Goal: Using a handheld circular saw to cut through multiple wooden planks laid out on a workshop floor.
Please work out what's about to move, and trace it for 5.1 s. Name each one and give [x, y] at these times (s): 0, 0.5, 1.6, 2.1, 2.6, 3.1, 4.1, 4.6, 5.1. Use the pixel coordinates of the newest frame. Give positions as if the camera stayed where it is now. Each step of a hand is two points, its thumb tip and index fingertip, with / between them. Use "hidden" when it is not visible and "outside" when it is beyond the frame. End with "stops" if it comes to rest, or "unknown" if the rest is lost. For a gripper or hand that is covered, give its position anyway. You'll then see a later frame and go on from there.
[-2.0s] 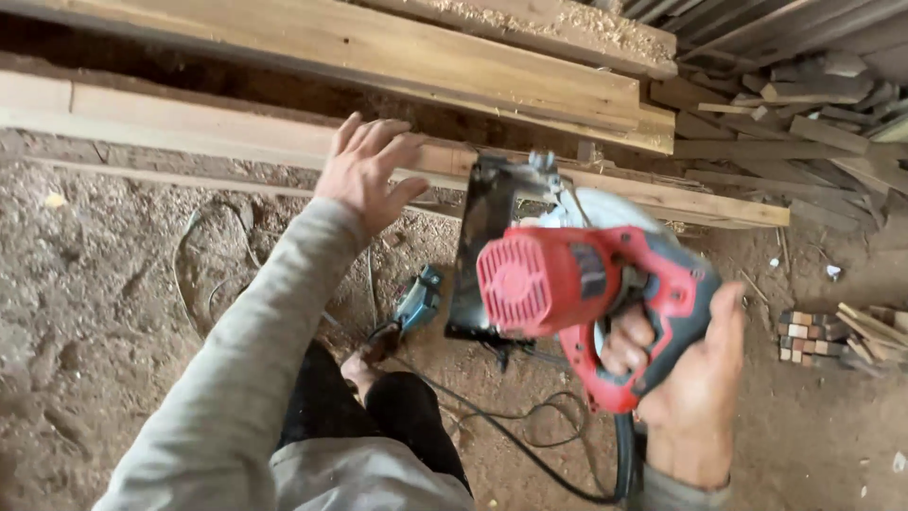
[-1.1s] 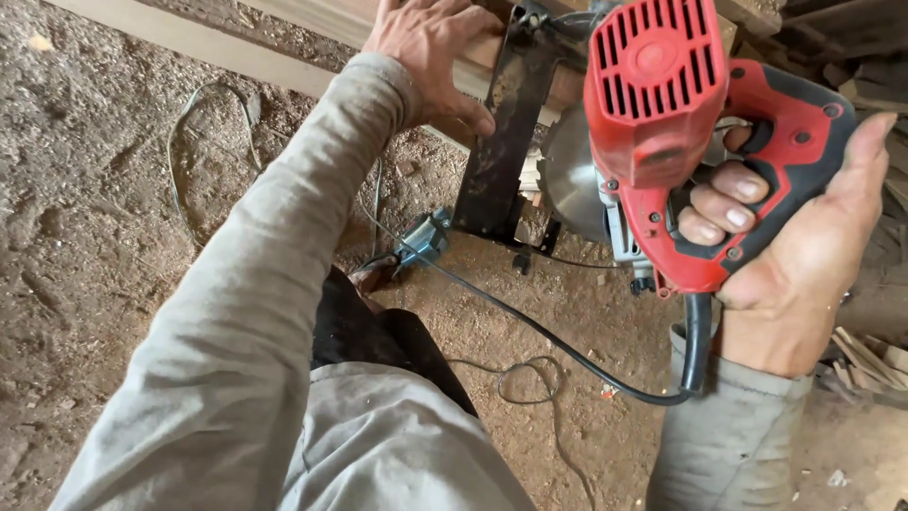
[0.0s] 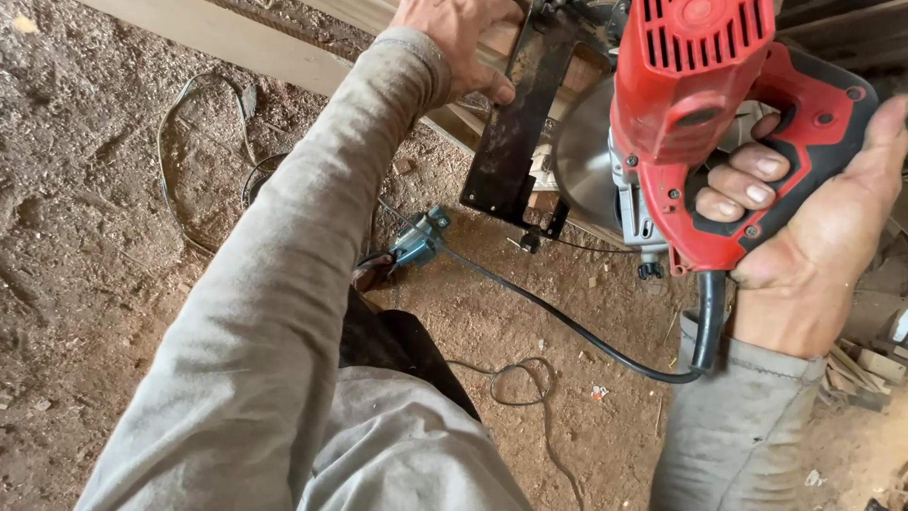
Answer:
red handheld circular saw: [681, 125] [683, 125] [686, 116] [687, 109] [689, 107] [692, 102] [693, 91] stops
left hand: [511, 96]/[515, 13] [513, 96]/[518, 14] [512, 94]/[515, 14] [513, 94]/[513, 14] [515, 89]/[513, 14] [515, 87]/[513, 14] [519, 79]/[510, 18] [522, 72]/[510, 20] [520, 71]/[511, 20]
right hand: outside/[773, 131] [899, 106]/[776, 130] [901, 88]/[782, 116] outside/[781, 108] outside/[783, 104] outside/[786, 100] outside/[791, 91] outside/[791, 85] [898, 45]/[792, 82]

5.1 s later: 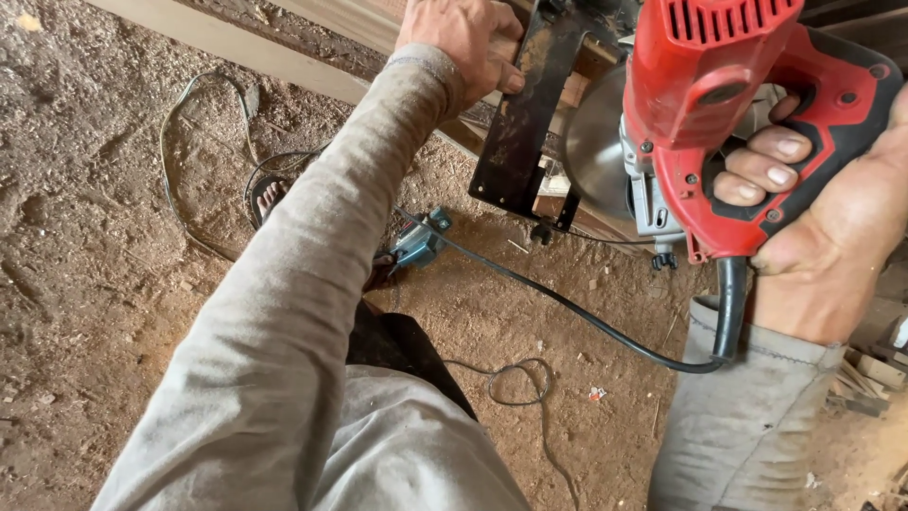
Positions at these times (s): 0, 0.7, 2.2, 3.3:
red handheld circular saw: [698, 111] [688, 101] [694, 87] [686, 93]
left hand: [524, 84]/[515, 32] [519, 81]/[507, 43] [525, 69]/[506, 58] [527, 64]/[506, 56]
right hand: [902, 82]/[795, 113] [894, 76]/[786, 102] [902, 41]/[784, 74] outside/[785, 63]

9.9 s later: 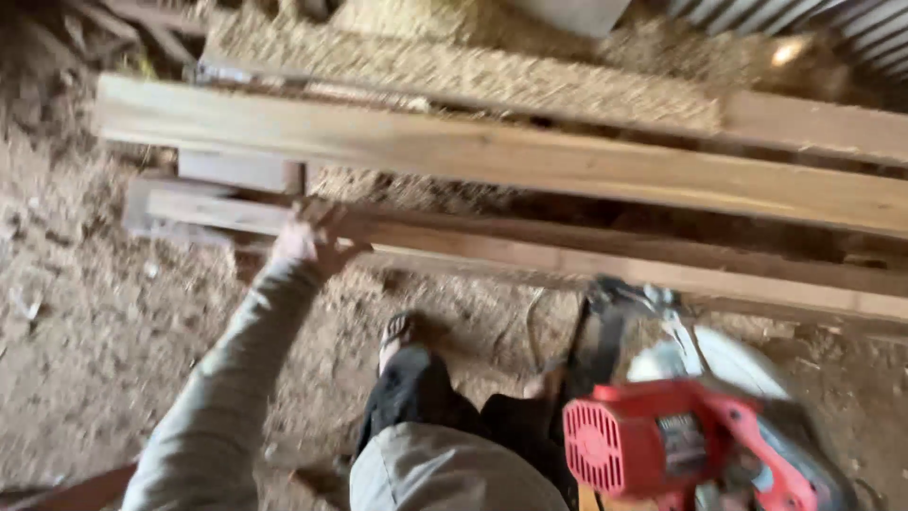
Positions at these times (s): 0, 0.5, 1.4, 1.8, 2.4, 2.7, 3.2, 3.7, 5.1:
red handheld circular saw: [681, 419] [319, 301] [217, 276] [216, 269] [229, 266] [212, 266] [233, 262] [214, 260] [225, 254]
left hand: [369, 240]/[354, 210] [259, 229]/[258, 199] [243, 266]/[245, 182] [248, 262]/[251, 184] [255, 248]/[252, 176] [250, 248]/[249, 177] [265, 245]/[261, 175] [252, 247]/[249, 174] [260, 242]/[254, 178]
right hand: [833, 489]/[710, 467] [423, 297]/[370, 321] [222, 252]/[243, 229] [208, 258]/[231, 279] [223, 245]/[245, 270] [203, 249]/[220, 261] [236, 243]/[236, 256] [207, 240]/[221, 253] [221, 227]/[230, 248]

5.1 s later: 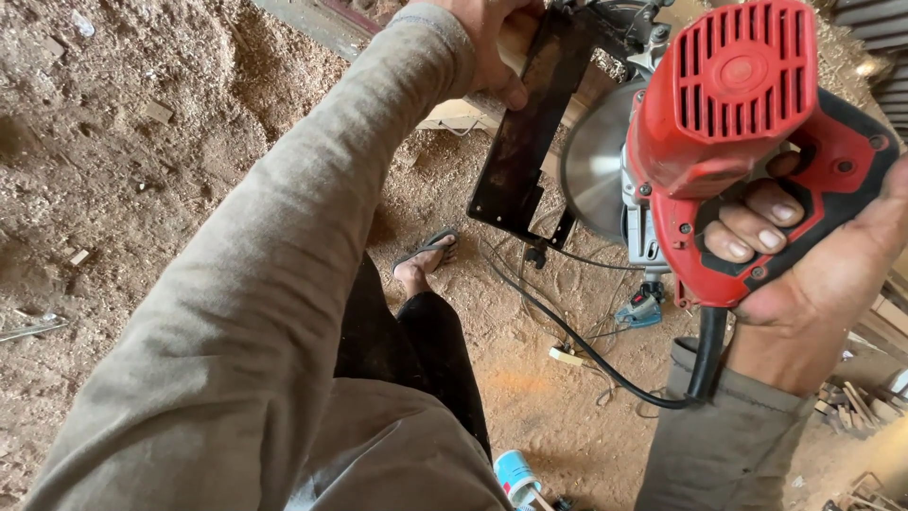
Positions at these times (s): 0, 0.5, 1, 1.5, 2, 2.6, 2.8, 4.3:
red handheld circular saw: [709, 156] [710, 155] [712, 150] [713, 143] [715, 138] [716, 133] stops
left hand: [518, 104]/[540, 6] [523, 103]/[540, 8] [526, 97]/[540, 3] [526, 93]/[532, 10] [525, 92]/[531, 9] [529, 87]/[536, 16] [530, 86]/[533, 12] [537, 68]/[536, 15]
right hand: outside/[793, 168] [902, 155]/[796, 166] [900, 155]/[797, 163] [906, 150]/[799, 156] [884, 144]/[801, 152] [882, 148]/[799, 152] [876, 148]/[799, 151] [876, 152]/[811, 150]

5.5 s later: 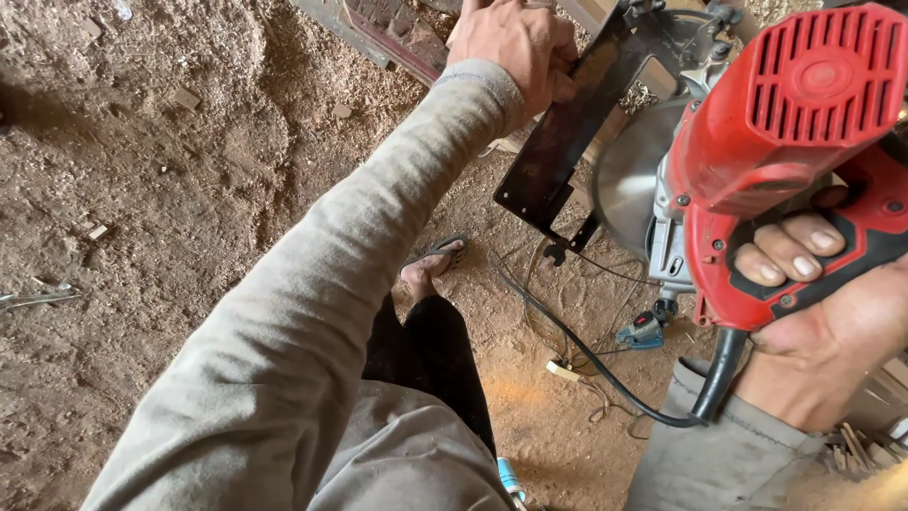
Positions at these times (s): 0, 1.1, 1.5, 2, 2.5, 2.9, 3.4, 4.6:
red handheld circular saw: [752, 168] [750, 152] [750, 152] [735, 167] [605, 348] [688, 426] [865, 418] [906, 389]
left hand: [575, 82]/[567, 63] [573, 71]/[561, 68] [571, 79]/[554, 69] [551, 57]/[548, 74] [544, 62]/[552, 64] [582, 119]/[598, 104] [745, 265]/[755, 238] [743, 289]/[773, 225]
right hand: outside/[849, 211] outside/[845, 189] outside/[840, 191] outside/[822, 184] [762, 395]/[666, 386] [771, 466]/[705, 431] outside/[906, 449] outside

